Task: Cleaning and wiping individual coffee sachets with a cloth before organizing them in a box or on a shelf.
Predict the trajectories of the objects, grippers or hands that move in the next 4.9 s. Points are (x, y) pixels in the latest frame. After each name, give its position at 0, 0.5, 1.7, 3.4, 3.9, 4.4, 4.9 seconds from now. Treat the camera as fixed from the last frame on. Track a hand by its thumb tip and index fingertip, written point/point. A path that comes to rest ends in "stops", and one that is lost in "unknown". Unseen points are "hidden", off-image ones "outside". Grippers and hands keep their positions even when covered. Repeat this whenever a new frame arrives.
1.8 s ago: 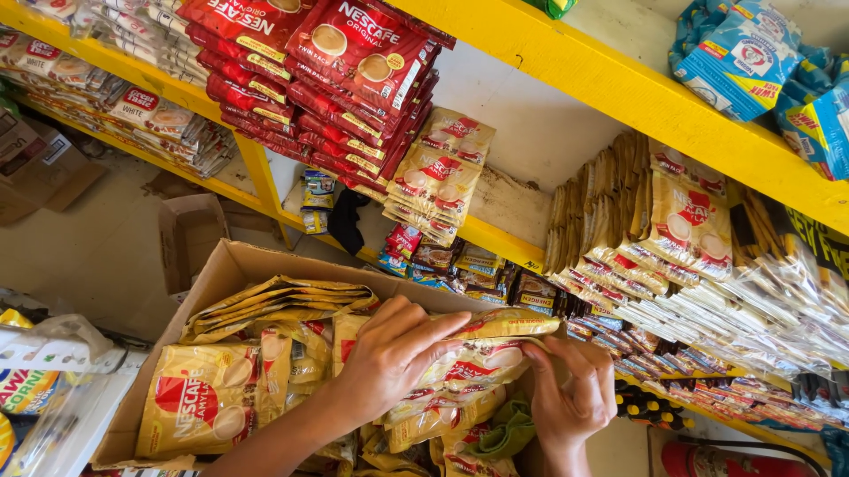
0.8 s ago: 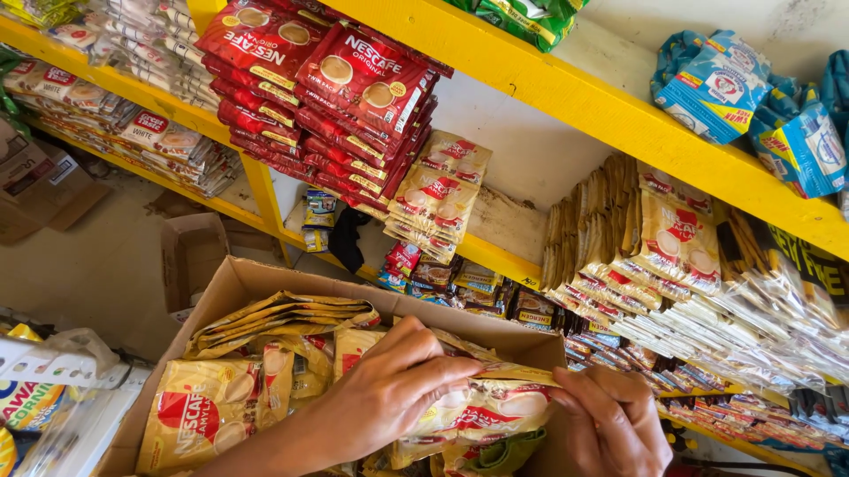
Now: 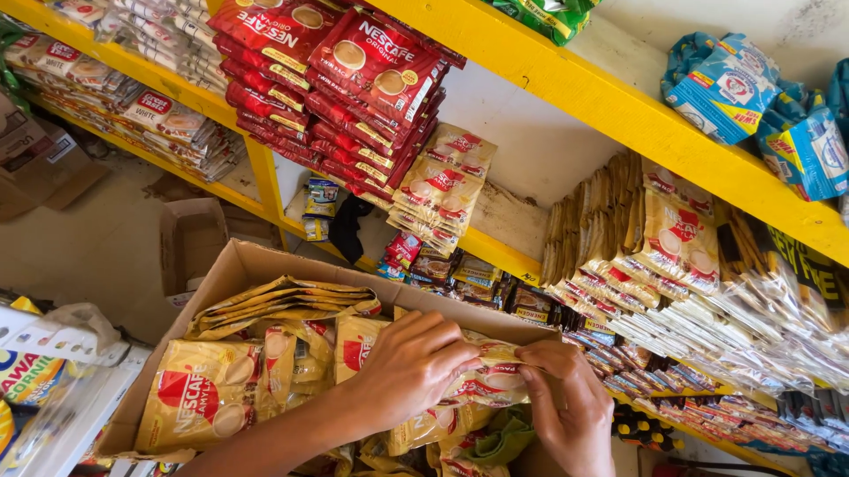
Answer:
left hand: (474, 359)/(470, 356) (477, 359)/(479, 338) (468, 396)/(484, 322) (502, 225)/(511, 205) (543, 326)/(569, 269) (523, 321)/(521, 283) (419, 223)/(426, 224)
right hand: (518, 372)/(526, 354) (529, 361)/(532, 352) (639, 331)/(639, 338) outside (689, 281)/(690, 285) (592, 254)/(581, 246) (560, 289)/(498, 284)

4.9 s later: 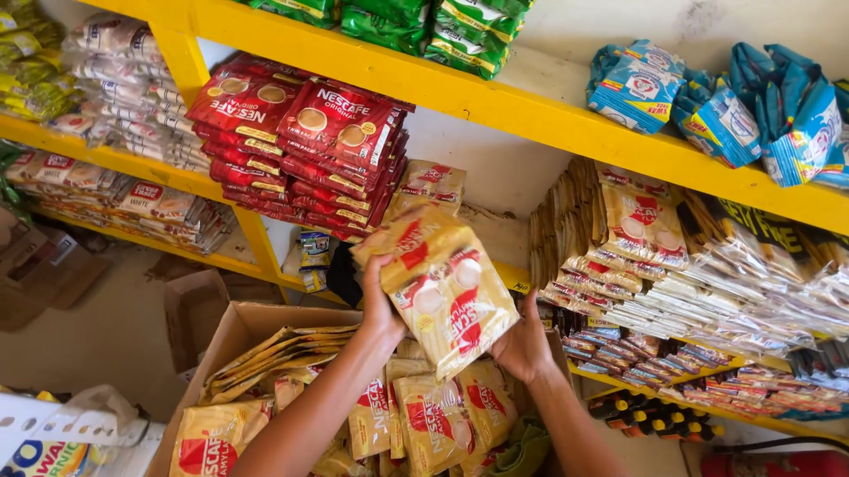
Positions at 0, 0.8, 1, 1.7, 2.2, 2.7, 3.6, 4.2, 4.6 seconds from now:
left hand: (393, 251)/(403, 252) (342, 315)/(375, 302) (361, 352)/(373, 352) (371, 415)/(380, 354) (366, 398)/(378, 350) (378, 388)/(382, 351) (432, 401)/(449, 313) (429, 377)/(431, 353) (403, 320)/(406, 312)
right hand: (535, 289)/(480, 295) (514, 321)/(517, 297) (498, 335)/(496, 304) (477, 394)/(469, 357) (486, 394)/(475, 354) (484, 390)/(477, 349) (478, 391)/(475, 349) (467, 380)/(458, 334) (522, 288)/(462, 296)

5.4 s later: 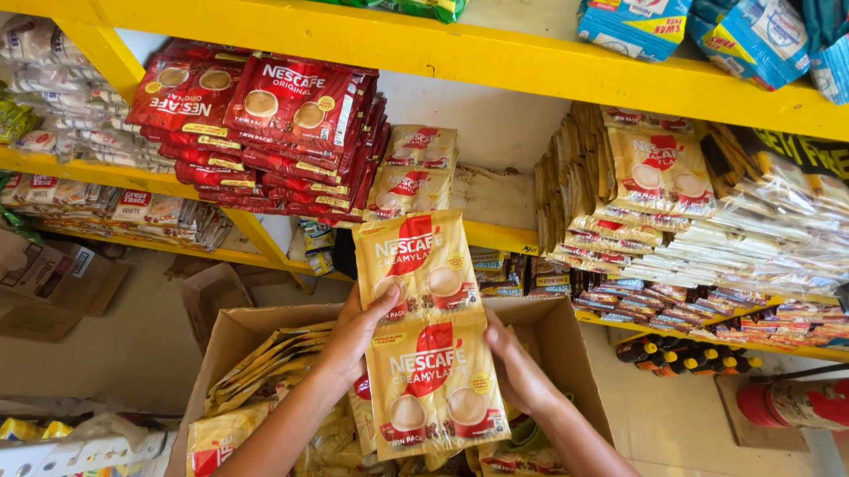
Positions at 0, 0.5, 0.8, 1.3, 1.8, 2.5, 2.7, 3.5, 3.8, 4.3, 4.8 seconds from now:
left hand: (396, 291)/(398, 278) (470, 192)/(454, 181) (487, 176)/(476, 169) (488, 180)/(467, 160) (475, 277)/(481, 272) (467, 267)/(473, 270) (463, 266)/(470, 270) (448, 250)/(469, 270) (471, 258)/(485, 279) (466, 260)/(476, 264) (424, 283)/(434, 279)
right hand: (483, 338)/(464, 301) (514, 257)/(517, 249) (521, 223)/(523, 228) (510, 210)/(512, 223) (499, 222)/(509, 223) (507, 209)/(518, 196) (506, 205)/(520, 194) (503, 205)/(520, 196) (494, 202)/(510, 187) (507, 200)/(522, 189) (493, 309)/(491, 308)

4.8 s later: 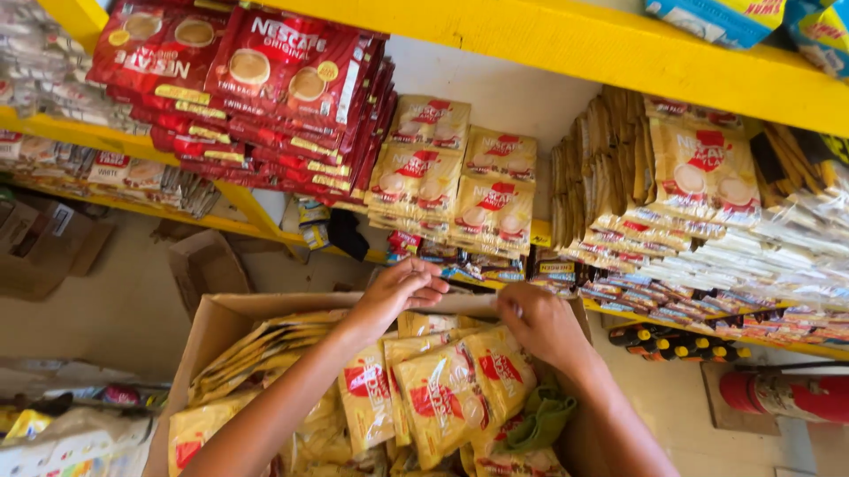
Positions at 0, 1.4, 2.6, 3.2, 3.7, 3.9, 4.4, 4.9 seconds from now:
green cloth: (541, 419) (503, 332) (611, 310) (501, 383) (499, 333) (523, 285) (502, 297) (412, 314)
strip of gold Nescafe sachets: (444, 395) (456, 399) (517, 375) (420, 405) (420, 323) (414, 322) (426, 319) (403, 337)
left hand: (429, 275)/(440, 270) (434, 386)/(433, 351) (396, 366)/(396, 343) (407, 334)/(428, 307) (371, 292)/(415, 278) (364, 286)/(411, 273) (381, 295)/(432, 289) (376, 308)/(442, 300)
right hand: (504, 306)/(501, 304) (510, 337)/(497, 323) (603, 363)/(557, 315) (472, 391)/(476, 351) (505, 295)/(503, 291) (530, 272)/(535, 248) (523, 227)/(515, 229) (402, 318)/(419, 262)

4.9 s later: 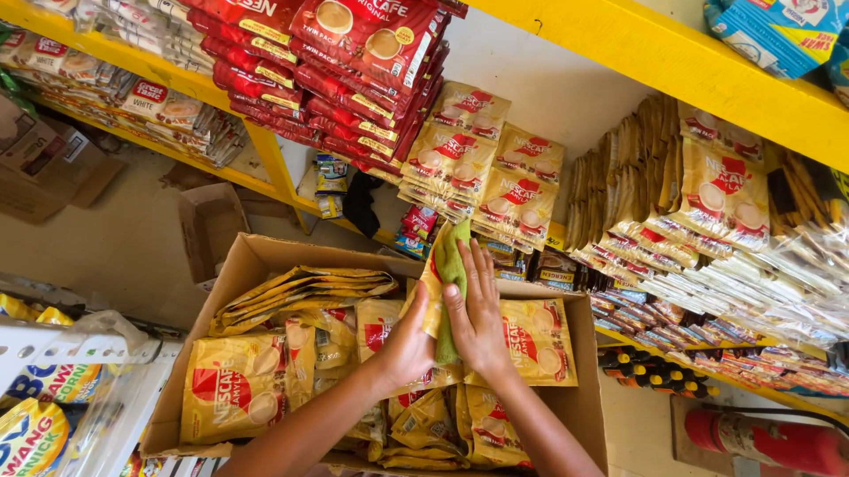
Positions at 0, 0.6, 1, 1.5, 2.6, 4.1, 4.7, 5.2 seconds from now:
green cloth: (452, 281) (465, 289) (467, 299) (525, 298) (431, 348) (463, 334) (438, 350) (444, 343)
strip of gold Nescafe sachets: (435, 305) (447, 319) (445, 303) (441, 303) (456, 313) (443, 333) (474, 332) (429, 291)
left hand: (418, 271)/(473, 280) (435, 313)/(462, 288) (421, 295)/(470, 282) (397, 267)/(447, 270) (411, 304)/(435, 265) (422, 316)/(465, 300) (421, 315)/(451, 291) (365, 269)/(424, 263)
right hand: (446, 279)/(462, 238) (468, 291)/(476, 250) (471, 301)/(484, 265) (553, 284)/(536, 280) (427, 370)/(427, 318) (462, 346)/(462, 301) (433, 381)/(437, 333) (430, 376)/(445, 332)

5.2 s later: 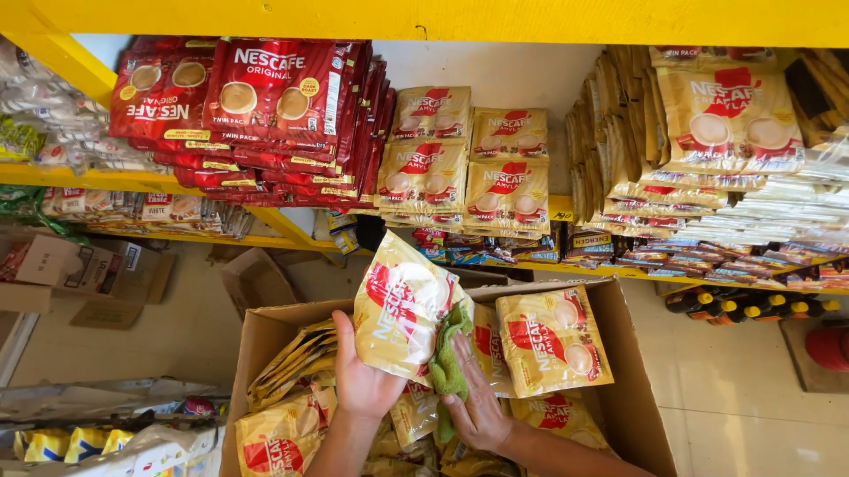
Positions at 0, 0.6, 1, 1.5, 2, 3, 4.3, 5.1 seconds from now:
green cloth: (451, 355) (448, 355) (465, 314) (469, 312) (509, 287) (471, 314) (459, 324) (501, 343)
strip of gold Nescafe sachets: (409, 315) (467, 321) (454, 370) (467, 376) (484, 356) (436, 333) (412, 318) (454, 319)
left hand: (337, 315)/(395, 289) (409, 356)/(454, 328) (424, 347)/(470, 323) (435, 340)/(480, 328) (494, 418)/(492, 356) (426, 348)/(467, 313) (437, 337)/(456, 322) (472, 337)/(483, 328)
right hand: (446, 393)/(450, 343) (447, 394)/(436, 345) (465, 343)/(468, 292) (472, 322)/(465, 278) (519, 278)/(506, 269) (481, 331)/(463, 296) (446, 365)/(447, 300) (700, 45)/outside

